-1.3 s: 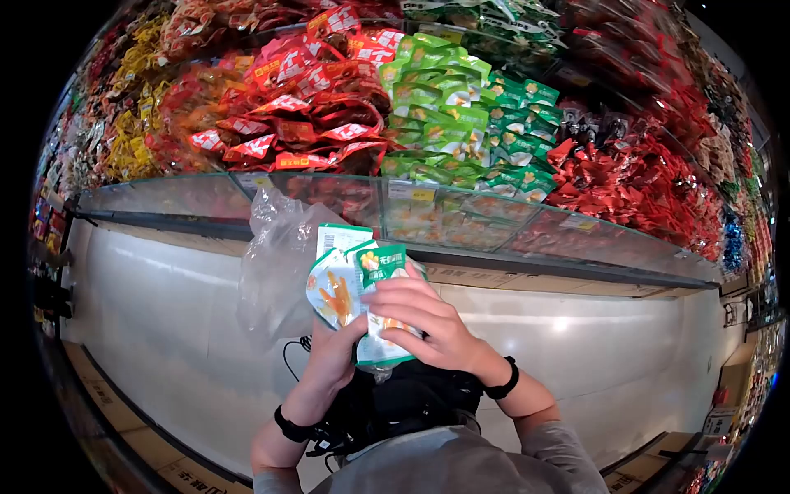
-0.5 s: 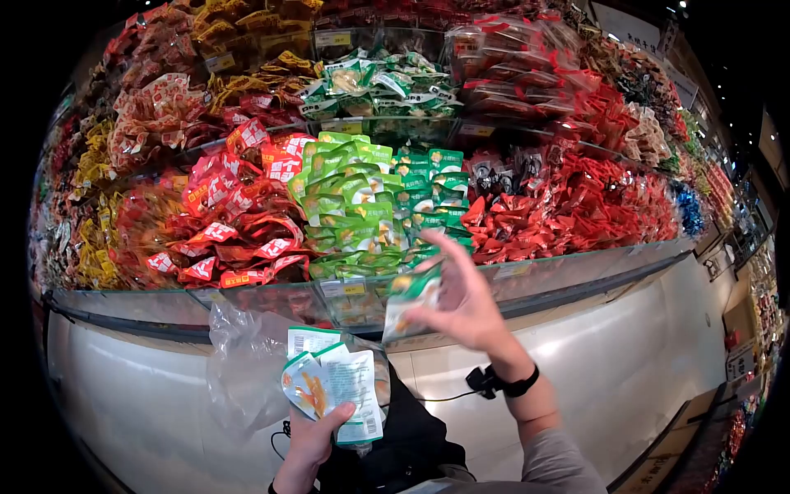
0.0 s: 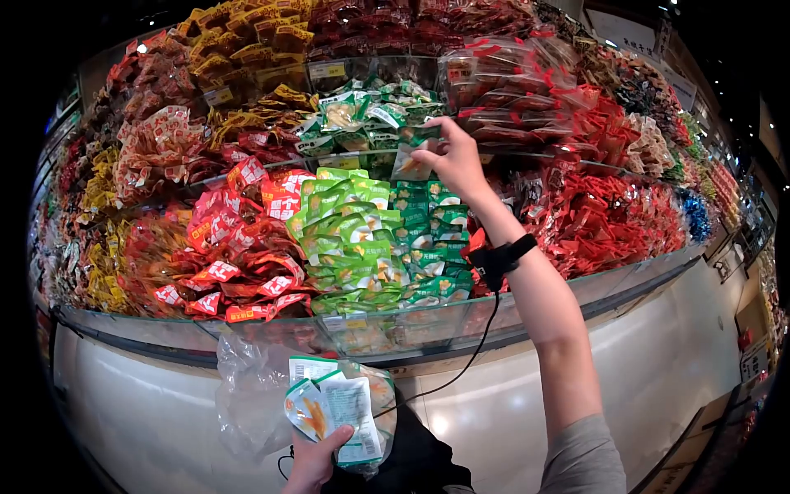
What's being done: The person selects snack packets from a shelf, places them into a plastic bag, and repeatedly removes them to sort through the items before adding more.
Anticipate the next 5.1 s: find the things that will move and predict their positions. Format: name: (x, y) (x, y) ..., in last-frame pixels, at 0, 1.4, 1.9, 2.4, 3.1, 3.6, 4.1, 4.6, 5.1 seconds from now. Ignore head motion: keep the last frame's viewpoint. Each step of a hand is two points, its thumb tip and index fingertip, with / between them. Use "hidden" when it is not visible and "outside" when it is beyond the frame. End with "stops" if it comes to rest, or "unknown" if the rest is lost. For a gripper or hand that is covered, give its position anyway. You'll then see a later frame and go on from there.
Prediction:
bunch of green and white snack packets: (321, 408) (317, 409) (298, 409) (315, 414) (324, 417) (325, 411) (324, 408) (328, 420) (338, 413)
green and white snack packet: (354, 417) (353, 416) (384, 384) (364, 391) (468, 197) (428, 170) (428, 189) hidden hidden
left hand: (351, 430)/(327, 397) (353, 429)/(334, 396) (309, 418)/(303, 401) (342, 430)/(324, 403) (342, 429)/(322, 403) (343, 425)/(322, 399) (342, 423)/(320, 398) (348, 422)/(330, 399) (363, 432)/(348, 408)
right hand: (415, 152)/(425, 129) (366, 402)/(360, 368) (404, 430)/(396, 425) (370, 436)/(373, 427) (478, 229)/(475, 203) (441, 166)/(441, 155) (431, 193)/(426, 184) (420, 177)/(415, 165) (348, 420)/(351, 360)

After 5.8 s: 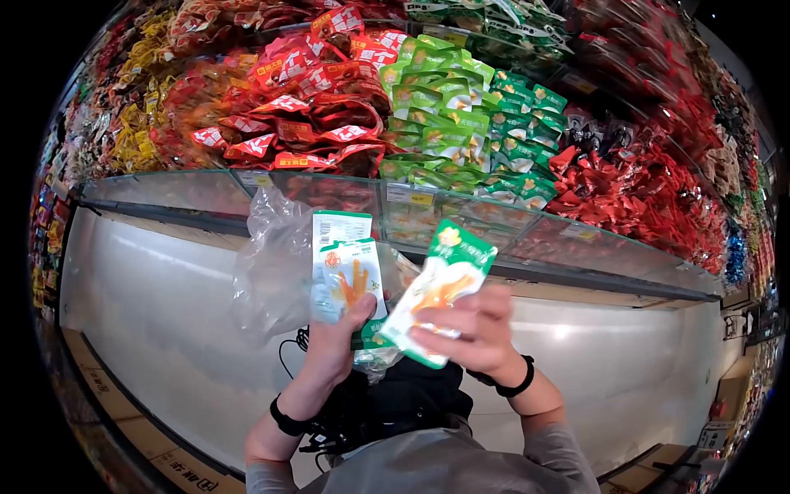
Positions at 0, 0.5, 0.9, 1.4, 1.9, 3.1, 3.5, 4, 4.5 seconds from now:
bunch of green and white snack packets: (347, 278) (339, 280) (341, 284) (350, 286) (361, 282) (339, 290) (346, 298) (374, 338) (355, 315)
green and white snack packet: (439, 293) (405, 286) (539, 173) (545, 93) (535, 98) hidden hidden hidden hidden
green and white snack packet: hidden hidden hidden hidden hidden (401, 291) (407, 300) (423, 319) (570, 188)
left hand: (370, 298)/(365, 276) (378, 309)/(360, 277) (371, 309)/(357, 286) (378, 309)/(365, 288) (388, 311)/(374, 287) (362, 308)/(363, 289) (382, 323)/(363, 296) (404, 354)/(393, 332) (386, 334)/(373, 316)
right hand: (418, 340)/(405, 334) (425, 317)/(423, 281) (552, 175)/(560, 144) (552, 85)/(548, 80) (535, 104)/(533, 100) (424, 341)/(409, 332) (418, 351)/(411, 330) (431, 340)/(419, 294) (589, 207)/(592, 187)

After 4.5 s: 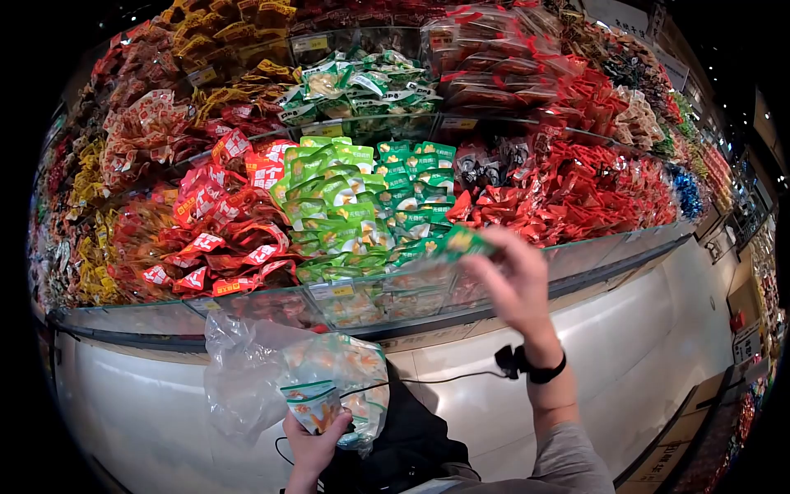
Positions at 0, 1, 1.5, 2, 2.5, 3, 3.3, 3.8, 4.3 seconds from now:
bunch of green and white snack packets: (314, 405) (317, 401) (321, 398) (320, 398) (340, 402) (339, 400) (314, 396) (310, 388) (315, 398)
green and white snack packet: (442, 252) (415, 187) (418, 195) hidden hidden hidden hidden hidden hidden
green and white snack packet: hidden hidden hidden hidden hidden hidden (322, 392) (321, 385) (431, 245)
left hand: (344, 415)/(329, 402) (348, 413)/(332, 400) (354, 413)/(337, 398) (351, 415)/(336, 401) (350, 422)/(332, 387) (334, 419)/(306, 379) (320, 399)/(324, 375) (333, 399)/(327, 384) (313, 396)/(319, 385)
right hand: (466, 261)/(465, 240) (418, 181)/(410, 172) (415, 193)/(413, 181) (399, 226)/(395, 213) (342, 386)/(340, 364) (351, 395)/(347, 376) (333, 403)/(329, 393) (330, 413)/(320, 373) (439, 244)/(433, 236)

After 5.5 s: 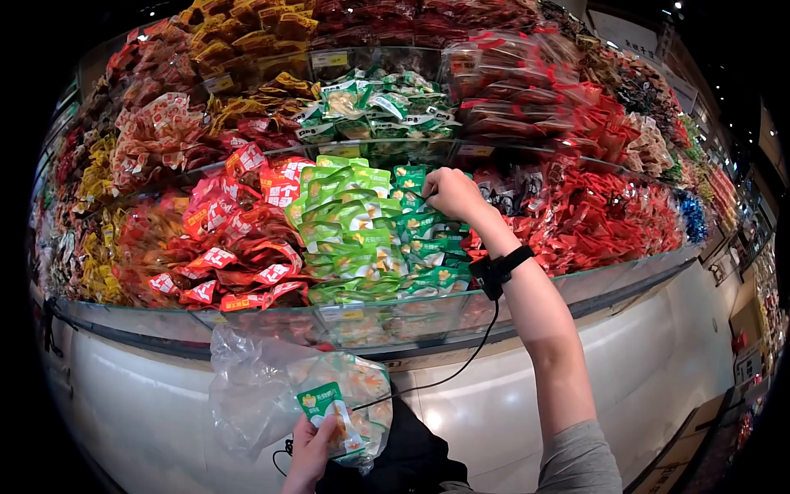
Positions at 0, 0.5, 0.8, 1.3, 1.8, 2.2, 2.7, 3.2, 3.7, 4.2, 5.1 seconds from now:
clear plastic bag of snacks: (290, 383) (290, 383) (290, 383) (290, 383) (290, 383) (290, 383) (302, 394) (327, 406) (318, 399) (320, 399) (324, 403)
bunch of green and white snack packets: (330, 417) (345, 415) (362, 418) (456, 176) (448, 182) hidden hidden hidden hidden hidden hidden
left hand: (330, 417)/(333, 406) (345, 422)/(346, 409) (361, 431)/(356, 416) (332, 423)/(334, 414) (336, 422)/(337, 414) (231, 444)/(211, 431) (239, 425)/(240, 428) (317, 472)/(314, 471) (256, 447)/(252, 445) (263, 450)/(262, 445) (280, 450)/(279, 449)
right hand: (434, 200)/(427, 194) (387, 320)/(375, 302) (371, 412)/(363, 393) (464, 165)/(459, 155) (457, 195)/(453, 185) (405, 275)/(397, 261) (317, 436)/(300, 431) (310, 404)/(299, 378) (313, 399)/(303, 382) (315, 413)/(302, 391) (331, 411)/(312, 398)

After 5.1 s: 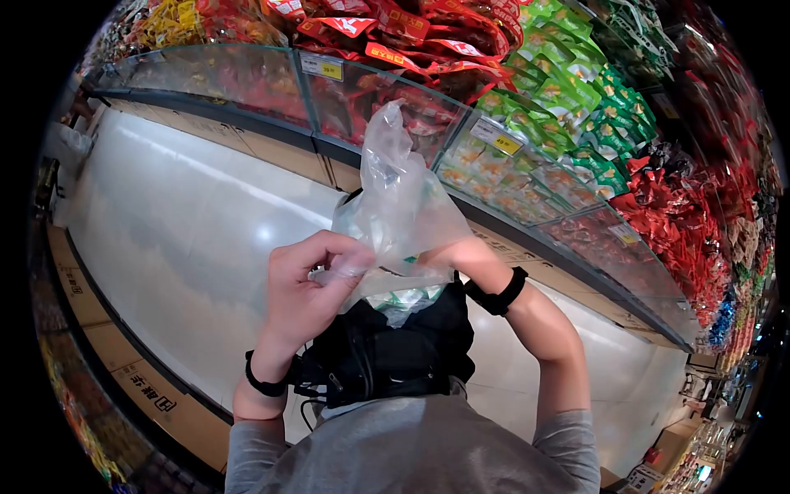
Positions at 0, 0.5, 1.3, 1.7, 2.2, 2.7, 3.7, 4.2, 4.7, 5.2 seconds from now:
clear plastic bag of snacks: (397, 222) (394, 220) (383, 216) (371, 206) (356, 192) stops
stack of green and white snack packets: hidden hidden hidden hidden (423, 227) (409, 271) (411, 218) (405, 228) (413, 237) (424, 237)
green and white snack packet: hidden hidden hidden hidden (431, 221) (424, 265) (480, 215) (661, 169) (643, 158) (641, 168)
left hand: (365, 258)/(361, 255) (363, 264)/(355, 265) (345, 243)/(340, 243) (309, 213)/(309, 216) (327, 227)/(303, 189) (455, 357)/(422, 213) (427, 237)/(424, 221) (419, 242)/(415, 231) (426, 251)/(423, 239) (438, 251)/(435, 241)
right hand: (404, 235)/(393, 210) (398, 257)/(402, 245) (343, 257)/(350, 219) (389, 260)/(384, 237) (440, 229)/(457, 200) (451, 265)/(449, 225) (472, 242)/(476, 206) (669, 187)/(679, 173) (654, 156)/(655, 146) (653, 171)/(652, 162)

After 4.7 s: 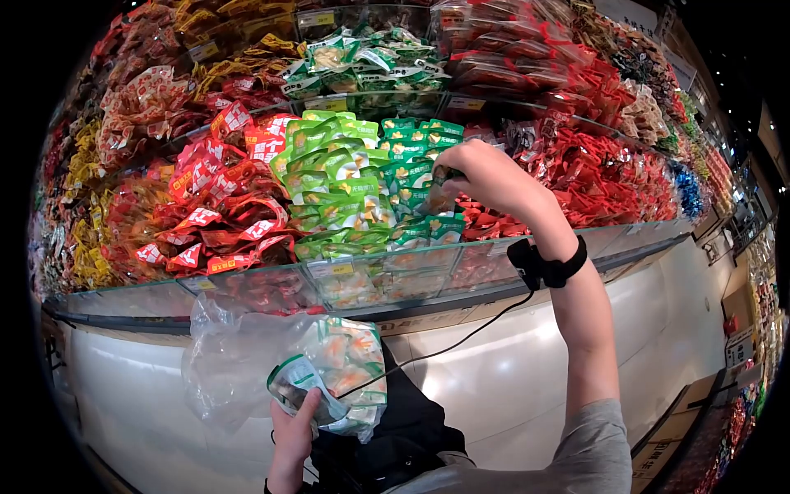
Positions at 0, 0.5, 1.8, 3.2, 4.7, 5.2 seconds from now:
stack of green and white snack packets: (302, 387) (309, 383) (316, 386) (314, 387) (278, 391) (291, 389)
left hand: (315, 392)/(313, 383) (324, 388)/(322, 380) (329, 390)/(329, 383) (325, 396)/(324, 382) (288, 380)/(305, 364) (321, 385)/(312, 376)
right hand: (452, 180)/(445, 171) (458, 194)/(453, 187) (455, 201)/(448, 190) (451, 212)/(443, 192) (378, 377)/(364, 371) (367, 363)/(354, 337)

